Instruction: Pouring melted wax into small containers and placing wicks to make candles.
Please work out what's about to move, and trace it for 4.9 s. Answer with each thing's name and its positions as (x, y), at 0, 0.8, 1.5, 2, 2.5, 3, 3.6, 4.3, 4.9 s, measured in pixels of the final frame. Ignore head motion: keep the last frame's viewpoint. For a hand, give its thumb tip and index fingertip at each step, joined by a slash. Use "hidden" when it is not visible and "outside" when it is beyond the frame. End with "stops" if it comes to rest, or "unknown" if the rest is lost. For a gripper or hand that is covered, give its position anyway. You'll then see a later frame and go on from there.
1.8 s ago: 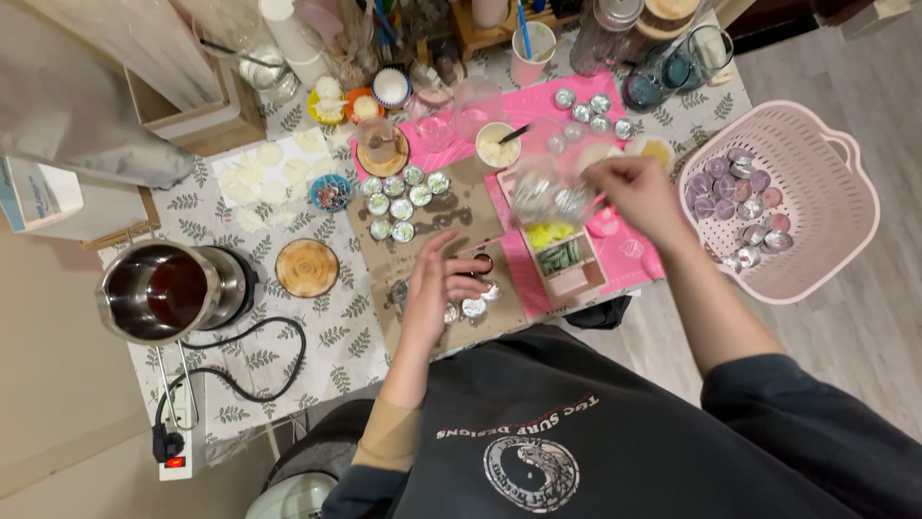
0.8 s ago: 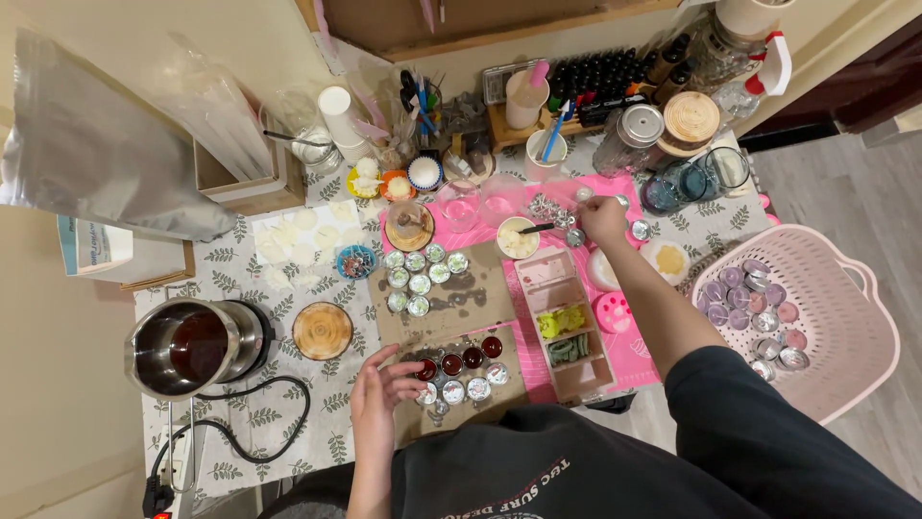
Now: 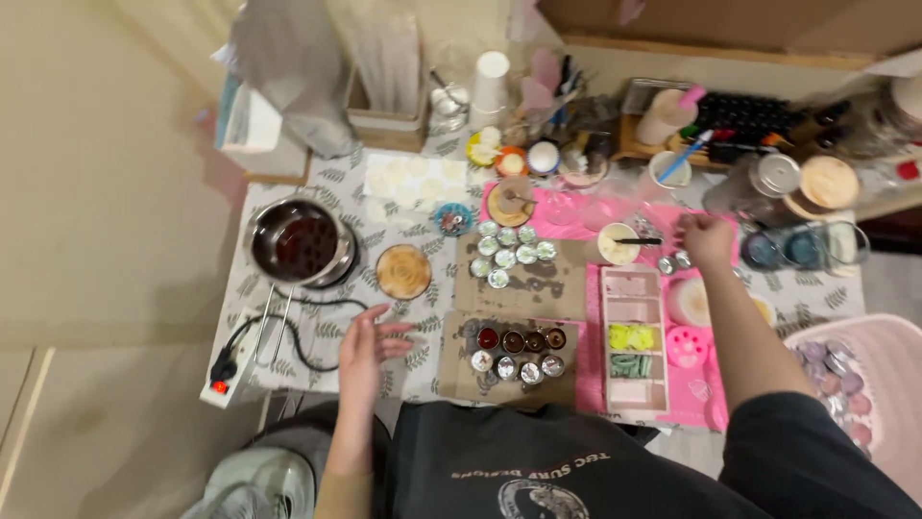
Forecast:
steel melting pot: (295, 241) (295, 241) (307, 261) (289, 269) (314, 276) (359, 284) (424, 313) (458, 345) (457, 368)
small metal spoon: (519, 200) (519, 200) (519, 200) (519, 200) (511, 209) (383, 288) (434, 346) (497, 375) (492, 382)
clear bag of metal wick tabs: (655, 231) hidden hidden hidden hidden hidden hidden (660, 266) (660, 266)
left hand: (367, 317)/(389, 307) (289, 338)/(301, 329) (296, 328)/(321, 343) (264, 329)/(283, 359) (280, 341)/(296, 374) (316, 351)/(330, 389) (381, 386)/(392, 421) (426, 429)/(439, 461) (437, 446)/(455, 470)
right hand: (685, 215)/(678, 221) (703, 255)/(728, 236) (486, 291)/(486, 274) (521, 217)/(549, 220) (528, 217)/(533, 224) (427, 306)/(431, 310) (466, 360)/(476, 365) (539, 383)/(544, 394) (547, 393)/(544, 409)

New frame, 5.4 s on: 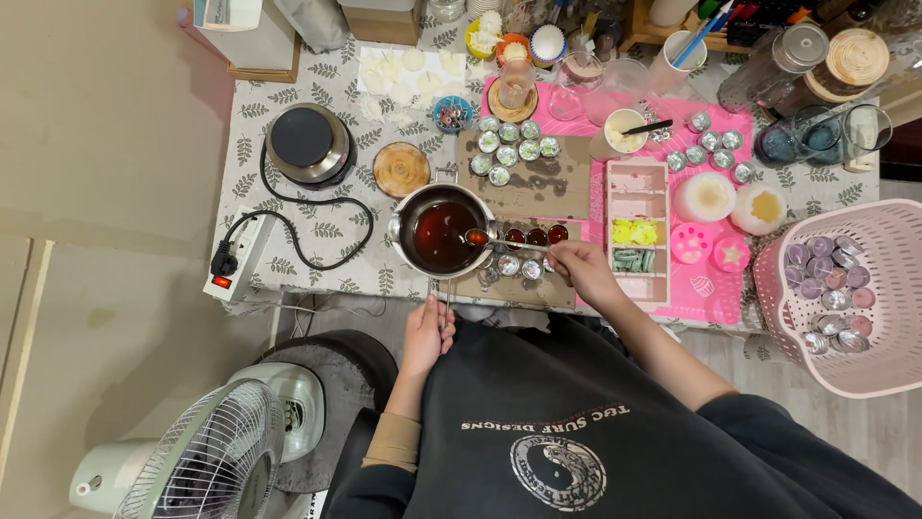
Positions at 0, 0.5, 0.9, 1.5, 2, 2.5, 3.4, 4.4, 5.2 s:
steel melting pot: (442, 231) (411, 241) (406, 246) (414, 245) (441, 243) (448, 242) (416, 250) (426, 248) (447, 242)
small metal spoon: (504, 242) (518, 257) (516, 261) (516, 248) (477, 253) (472, 261) (510, 258) (505, 254) (468, 260)
left hand: (430, 296)/(446, 315) (407, 302)/(427, 319) (403, 307)/(423, 323) (410, 307)/(428, 322) (429, 305)/(446, 325) (435, 307)/(451, 330) (411, 311)/(429, 328) (417, 311)/(435, 326) (432, 308)/(449, 332)
right hand: (556, 249)/(554, 267) (562, 265)/(557, 280) (550, 268)/(547, 284) (546, 268)/(550, 274) (515, 259)/(514, 267) (515, 261)/(513, 276) (551, 267)/(546, 281) (542, 268)/(541, 275) (513, 261)/(513, 277)

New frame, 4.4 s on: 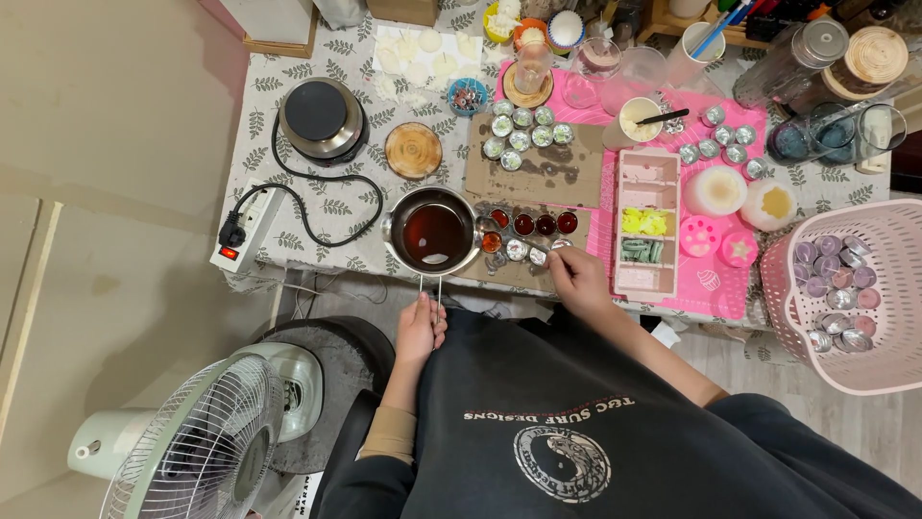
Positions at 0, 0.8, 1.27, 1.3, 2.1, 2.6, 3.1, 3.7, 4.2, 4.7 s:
steel melting pot: (432, 231) (455, 225) (434, 226) (433, 226) (420, 226) (427, 226) (452, 227) (454, 225) (433, 224) (422, 222)
small metal spoon: (516, 238) (476, 243) (490, 240) (490, 241) (521, 247) (525, 235) (487, 240) (486, 241) (509, 242) (523, 251)
right hand: (552, 255)/(550, 262) (521, 248)/(520, 264) (536, 250)/(535, 266) (538, 250)/(536, 266) (553, 262)/(550, 273) (558, 253)/(559, 259) (519, 251)/(524, 257) (529, 249)/(528, 262) (553, 251)/(550, 266) (559, 261)/(555, 277)

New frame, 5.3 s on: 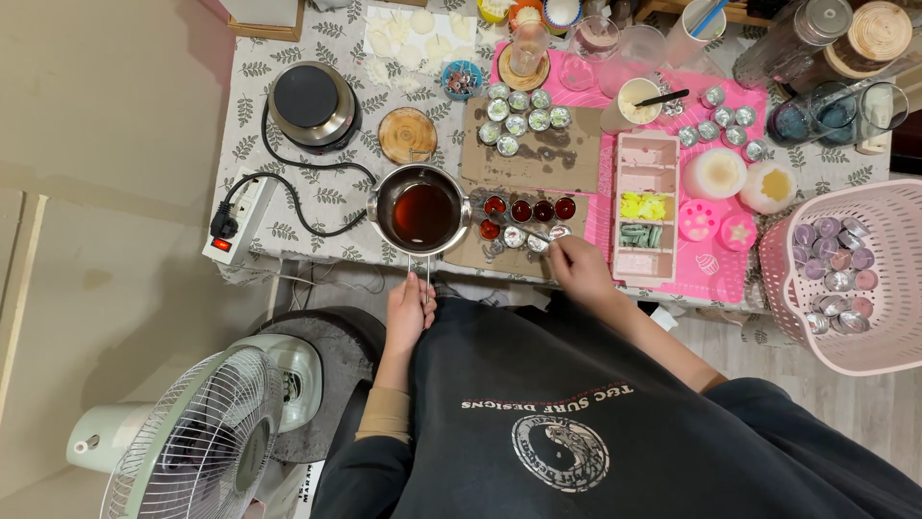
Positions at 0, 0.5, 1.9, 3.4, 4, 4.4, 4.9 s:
steel melting pot: (419, 209) (434, 210) (418, 209) (437, 209) (442, 207) (437, 208) (418, 210)
small metal spoon: (520, 228) (483, 217) (518, 228) (488, 218) (475, 226) (487, 221) (520, 233)
left hand: (410, 273)/(428, 292) (421, 274)/(438, 297) (411, 272)/(428, 290) (425, 275)/(441, 297) (429, 274)/(443, 295) (424, 274)/(442, 296) (411, 274)/(429, 293)
right hand: (549, 248)/(553, 253) (515, 229)/(519, 234) (560, 239)/(557, 253) (524, 228)/(525, 232) (519, 227)/(520, 243) (536, 229)/(534, 243) (564, 238)/(562, 254)

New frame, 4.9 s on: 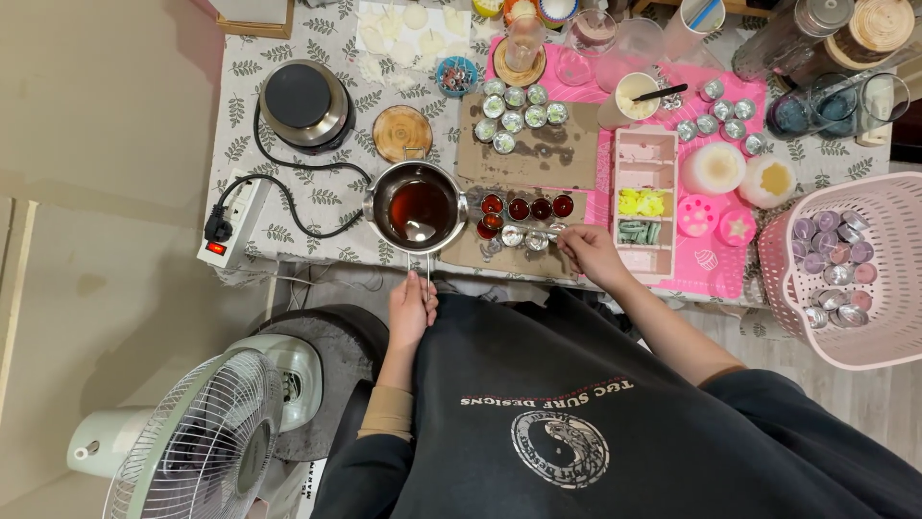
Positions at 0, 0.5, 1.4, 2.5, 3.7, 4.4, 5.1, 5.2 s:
steel melting pot: (416, 206) (414, 206) (435, 202) (429, 202) (406, 203) (460, 205) stops
small metal spoon: (520, 228) (518, 231) (496, 213) (497, 215) (519, 227) (498, 218) (503, 219) (508, 219)
left hand: (410, 272)/(429, 290) (409, 270)/(428, 288) (425, 268)/(442, 289) (419, 270)/(437, 288) (404, 269)/(421, 285) (443, 272)/(459, 296) stops
right hand: (564, 233)/(563, 249) (551, 242)/(551, 252) (541, 222)/(541, 229) (546, 219)/(546, 236) (558, 238)/(553, 250) (530, 225)/(538, 231) (552, 224)/(552, 238) (559, 225)/(558, 239)

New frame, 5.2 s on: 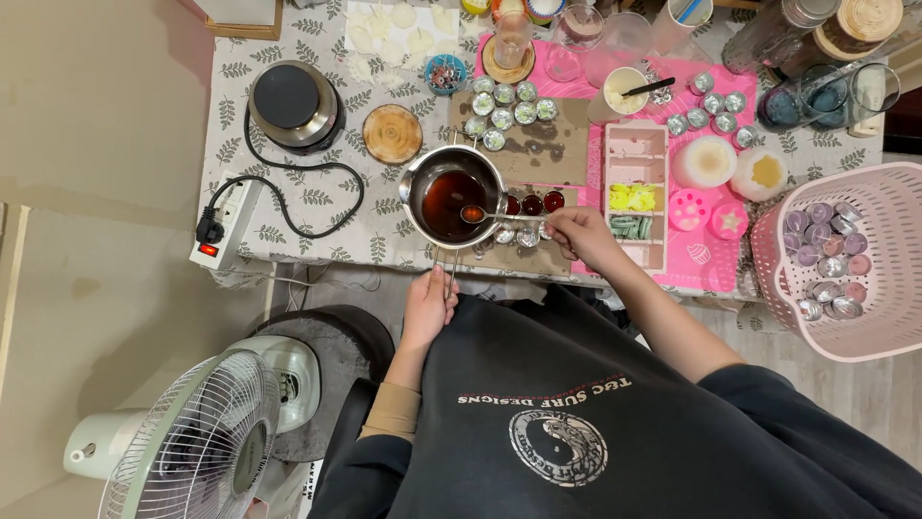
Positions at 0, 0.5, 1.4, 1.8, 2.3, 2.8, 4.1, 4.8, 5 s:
small metal spoon: (501, 216) (537, 231) (534, 224) (515, 219) (504, 219) (528, 219) (537, 215) (502, 216) (498, 214)
right hand: (553, 220)/(552, 235) (582, 237)/(581, 253) (573, 243)/(574, 248) (553, 227)/(553, 234) (547, 225)/(544, 240) (573, 231)/(568, 246) (574, 233)/(571, 242) (536, 219)/(540, 229) (542, 217)/(538, 232)

